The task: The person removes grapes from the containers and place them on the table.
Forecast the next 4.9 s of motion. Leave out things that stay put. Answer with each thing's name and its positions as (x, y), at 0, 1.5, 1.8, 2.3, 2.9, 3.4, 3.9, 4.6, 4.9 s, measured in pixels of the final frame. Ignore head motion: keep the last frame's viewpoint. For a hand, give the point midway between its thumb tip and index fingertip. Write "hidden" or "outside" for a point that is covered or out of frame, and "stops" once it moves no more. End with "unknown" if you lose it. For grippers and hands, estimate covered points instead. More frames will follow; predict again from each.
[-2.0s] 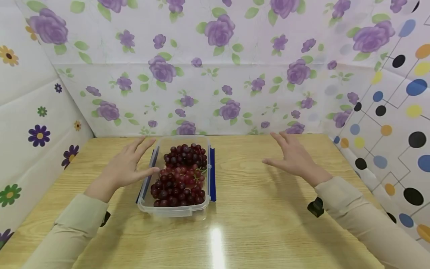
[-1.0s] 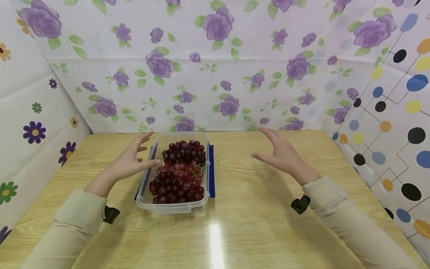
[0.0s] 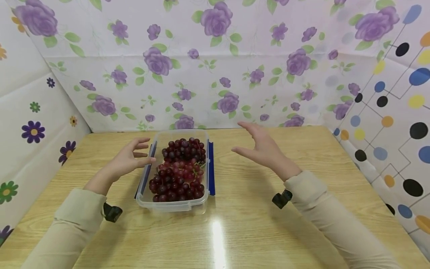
left hand: (153, 147) (150, 153) (150, 154) (150, 153) (151, 153) (151, 154) stops
right hand: (232, 135) (200, 150) (192, 153) (183, 157) (174, 164) (166, 171) (165, 175) (166, 185) (168, 187)

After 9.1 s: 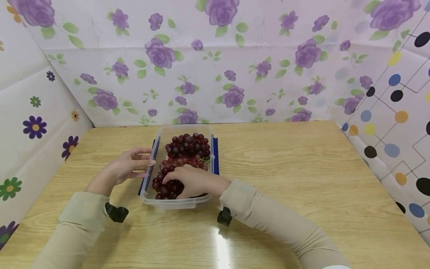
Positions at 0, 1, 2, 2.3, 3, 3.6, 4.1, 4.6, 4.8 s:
large bunch of dark red grapes: (178, 185) (179, 185) (179, 184) (179, 183) (179, 179) (179, 172) (178, 165) (181, 159) (184, 156)
right hand: (169, 190) (175, 187) (177, 178) (176, 176) (176, 171) (178, 166) (177, 158) (181, 150) (183, 147)

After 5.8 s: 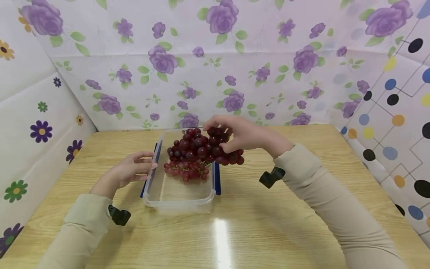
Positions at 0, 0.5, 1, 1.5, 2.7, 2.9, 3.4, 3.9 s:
large bunch of dark red grapes: (212, 147) (229, 144) (241, 141) (246, 144) (248, 146) (248, 148) (246, 151) (246, 154)
right hand: (212, 138) (229, 136) (240, 135) (244, 139) (245, 142) (245, 144) (244, 146) (244, 149)

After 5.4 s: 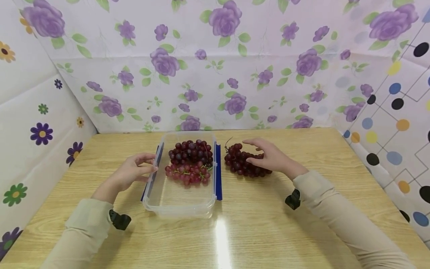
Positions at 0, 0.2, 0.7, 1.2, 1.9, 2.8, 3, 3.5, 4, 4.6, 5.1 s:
right hand: (242, 150) (237, 150) (224, 152) (210, 154) (193, 159) (181, 168) (180, 169) (178, 171) (178, 172) (180, 176) (181, 179)

